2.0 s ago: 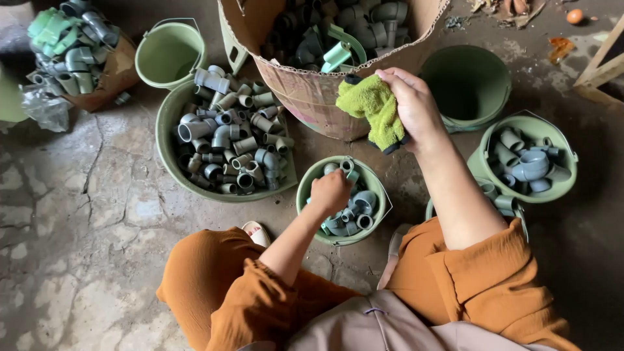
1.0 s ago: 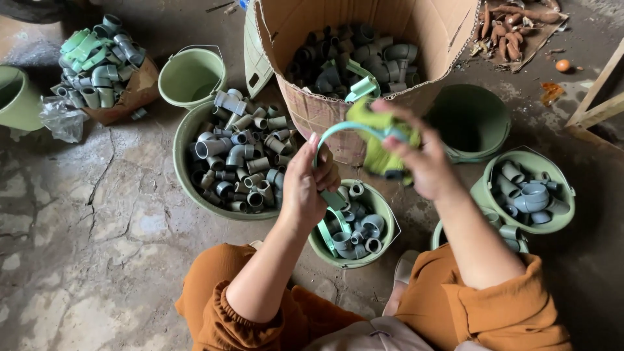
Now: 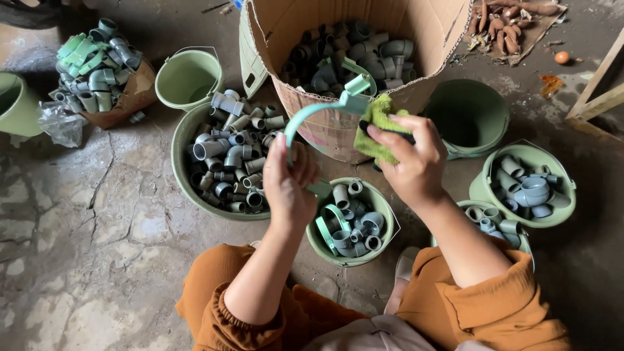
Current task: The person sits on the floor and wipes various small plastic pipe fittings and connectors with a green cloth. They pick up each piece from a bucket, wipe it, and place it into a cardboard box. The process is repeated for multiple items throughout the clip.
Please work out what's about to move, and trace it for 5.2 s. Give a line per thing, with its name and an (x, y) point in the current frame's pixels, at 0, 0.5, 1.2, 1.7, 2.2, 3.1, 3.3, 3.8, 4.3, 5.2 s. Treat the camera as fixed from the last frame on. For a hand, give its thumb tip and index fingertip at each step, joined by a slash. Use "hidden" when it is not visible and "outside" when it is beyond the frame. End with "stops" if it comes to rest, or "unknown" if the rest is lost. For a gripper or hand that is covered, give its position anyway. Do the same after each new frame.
green cloth: (378, 132) (382, 178) (354, 172) (390, 152) (377, 134) (341, 179) (343, 196) (342, 161) (402, 115) (452, 113)
mint green curved plastic bracket: (310, 110) (345, 123) (314, 110) (350, 127) (355, 147) (342, 125) (335, 129) (363, 139) (349, 139) (350, 143)
left hand: (277, 138)/(293, 160) (317, 131)/(325, 142) (289, 134)/(296, 149) (329, 151)/(340, 149) (343, 156)/(354, 146) (310, 144)/(334, 145) (311, 149)/(329, 148) (324, 155)/(336, 156) (326, 171)/(336, 168) (332, 164)/(345, 161)
right hand: (376, 137)/(372, 131) (377, 162)/(391, 166) (337, 170)/(340, 166) (390, 139)/(391, 132) (370, 147)/(359, 137) (346, 183)/(329, 177) (349, 203)/(333, 202) (352, 167)/(334, 162) (370, 125)/(395, 119) (453, 110)/(453, 86)

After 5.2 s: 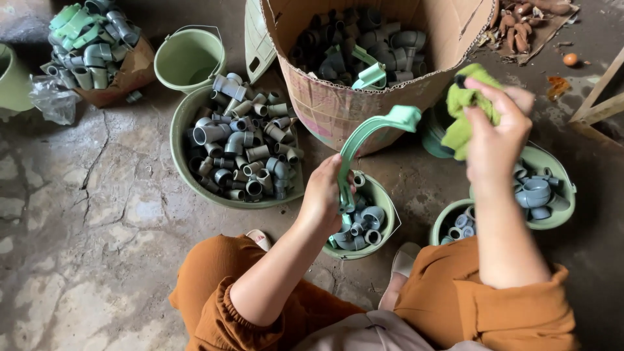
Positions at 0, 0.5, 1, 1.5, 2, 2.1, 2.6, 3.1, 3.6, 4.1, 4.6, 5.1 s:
green cloth: (468, 109) (398, 171) (376, 189) (375, 166) (384, 161) (410, 144) (405, 149) (382, 196) (362, 201) (391, 129) (436, 122) (451, 121)
mint green curved plastic bracket: (359, 135) (377, 116) (337, 149) (311, 134) (374, 122) (376, 177) (375, 184) (303, 110) (296, 110) (385, 78) (373, 72) (373, 72)
blue-grey pipe elbow: (342, 235) (342, 235) (342, 235) (342, 235) (342, 235) (342, 235) (342, 235) (342, 235) (342, 235) (342, 235) (342, 235) (348, 216)
left hand: (339, 155)/(352, 153) (337, 138)/(327, 112) (317, 136)/(346, 136) (296, 129)/(334, 131) (336, 193)/(369, 196) (344, 200)/(367, 207) (335, 179)/(355, 217) (265, 120)/(290, 167) (280, 117)/(325, 115) (292, 132)/(325, 136) (308, 144)/(321, 149) (343, 236)/(343, 232)
right hand: (469, 106)/(472, 81) (402, 165)/(394, 165) (357, 218)/(382, 194) (390, 189)/(379, 185) (382, 187)/(371, 176) (414, 152)/(400, 133) (412, 130)/(399, 117) (362, 179)/(356, 177) (352, 169)/(345, 171) (391, 87)/(388, 100) (454, 83)/(437, 92) (472, 85)/(462, 86)

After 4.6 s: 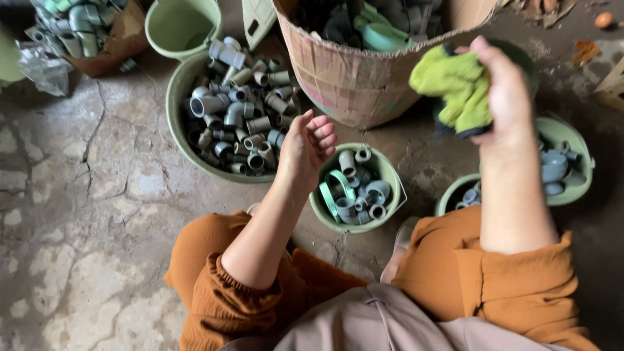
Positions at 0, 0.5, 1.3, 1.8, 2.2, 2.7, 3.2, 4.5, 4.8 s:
green cloth: (453, 90) (471, 89) (448, 97) (386, 82) (372, 115) (388, 103) (384, 134) (379, 133) (391, 120)
blue-grey pipe elbow: (345, 209) (353, 188) (363, 160) (358, 125) (362, 83) (327, 81) (364, 109) (344, 103) (339, 106)
left hand: (310, 114)/(324, 121) (346, 211)/(346, 207) (349, 153)/(343, 159) (352, 123)/(354, 133) (332, 123)/(338, 130) (304, 102)/(340, 83) (350, 133)/(342, 110) (321, 103)/(340, 86) (307, 104)/(352, 95)
right hand: (478, 42)/(457, 54) (499, 44)/(487, 47) (468, 58)/(451, 64) (372, 106)/(373, 87) (359, 139)/(350, 127) (385, 111)/(382, 96) (355, 139)/(371, 112) (381, 139)/(372, 123) (392, 134)/(387, 110)

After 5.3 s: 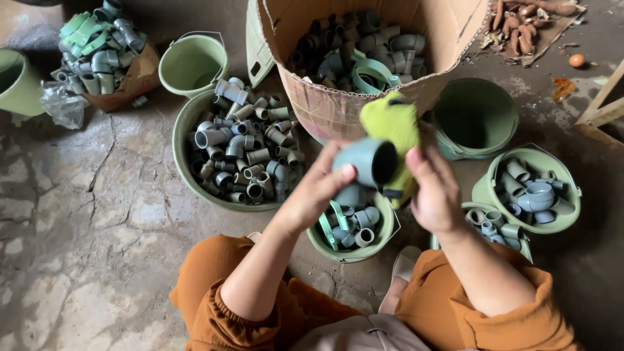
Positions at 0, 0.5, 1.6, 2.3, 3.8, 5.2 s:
green cloth: (395, 137) (393, 191) (465, 114) (458, 134) (352, 150) (389, 175)
blue-grey pipe elbow: (365, 166) (363, 158) (364, 76) hidden (340, 74) (340, 74)
left hand: (354, 172)/(361, 149) (374, 179)/(333, 140) (371, 84)/(355, 64) (365, 202)/(359, 183) (336, 164)/(350, 162) (347, 172)/(325, 158)
right hand: (407, 145)/(393, 120) (384, 156)/(370, 175) (478, 110)/(469, 106) (476, 106)/(473, 123) (340, 181)/(345, 170) (367, 183)/(374, 170)

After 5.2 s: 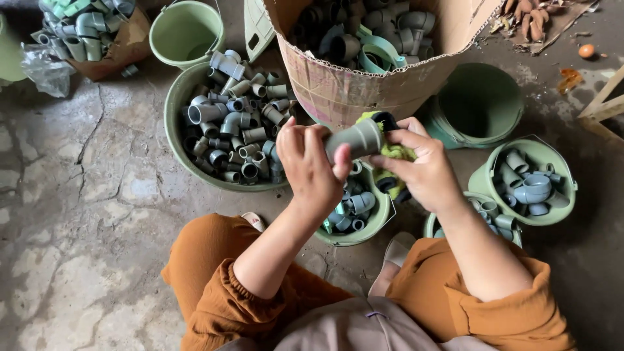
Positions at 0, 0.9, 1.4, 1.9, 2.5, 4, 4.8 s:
green cloth: (390, 156) (374, 115) (346, 153) (366, 127) (368, 129) (362, 139) (372, 169)
grey-green pipe connector: (353, 141) (370, 143) (326, 122) (342, 133) (352, 133) (332, 135) (322, 163)
left hand: (347, 151)/(324, 136) (366, 146)/(357, 116) (299, 112)/(312, 98) (343, 139)/(333, 123) (349, 129)/(328, 93) (353, 129)/(336, 124) (356, 176)/(315, 135)
right hand: (367, 164)/(375, 150) (391, 132)/(383, 118) (353, 176)/(334, 159) (374, 153)/(371, 123) (366, 151)/(353, 135) (360, 154)/(354, 138) (348, 177)/(358, 177)

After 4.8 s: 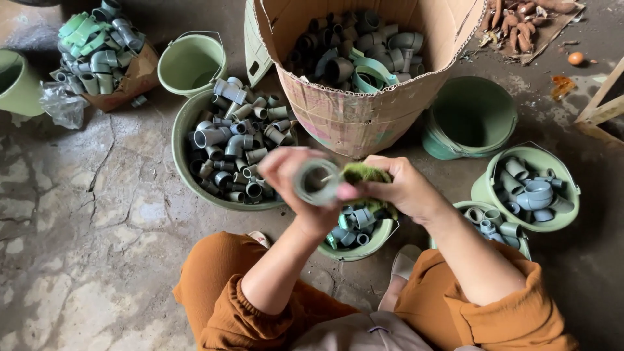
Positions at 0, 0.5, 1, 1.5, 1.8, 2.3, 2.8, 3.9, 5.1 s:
green cloth: (369, 185) (419, 150) (429, 138) (433, 136) (430, 138) (370, 139) (396, 142) (395, 153) (352, 154)
grey-green pipe connector: (319, 181) (350, 74) hidden hidden hidden hidden hidden hidden hidden
mint green curved plastic bracket: (330, 229) (330, 229) (330, 229) (330, 229) (338, 204) (349, 150) (376, 161) (388, 146) (328, 122)
left hand: (351, 193)/(311, 155) (361, 77)/(344, 48) (381, 137)/(357, 99) (324, 235)/(326, 222) (339, 222)/(339, 225) (357, 166)/(364, 174) (352, 166)/(359, 180) (368, 164)/(356, 178) (325, 144)/(337, 138)
right hand: (345, 193)/(356, 192) (408, 146)/(421, 122) (413, 133)/(414, 123) (419, 130)/(418, 121) (413, 132)/(413, 123) (364, 164)/(356, 143) (418, 123)/(387, 128) (401, 145)/(403, 145) (353, 173)/(334, 156)

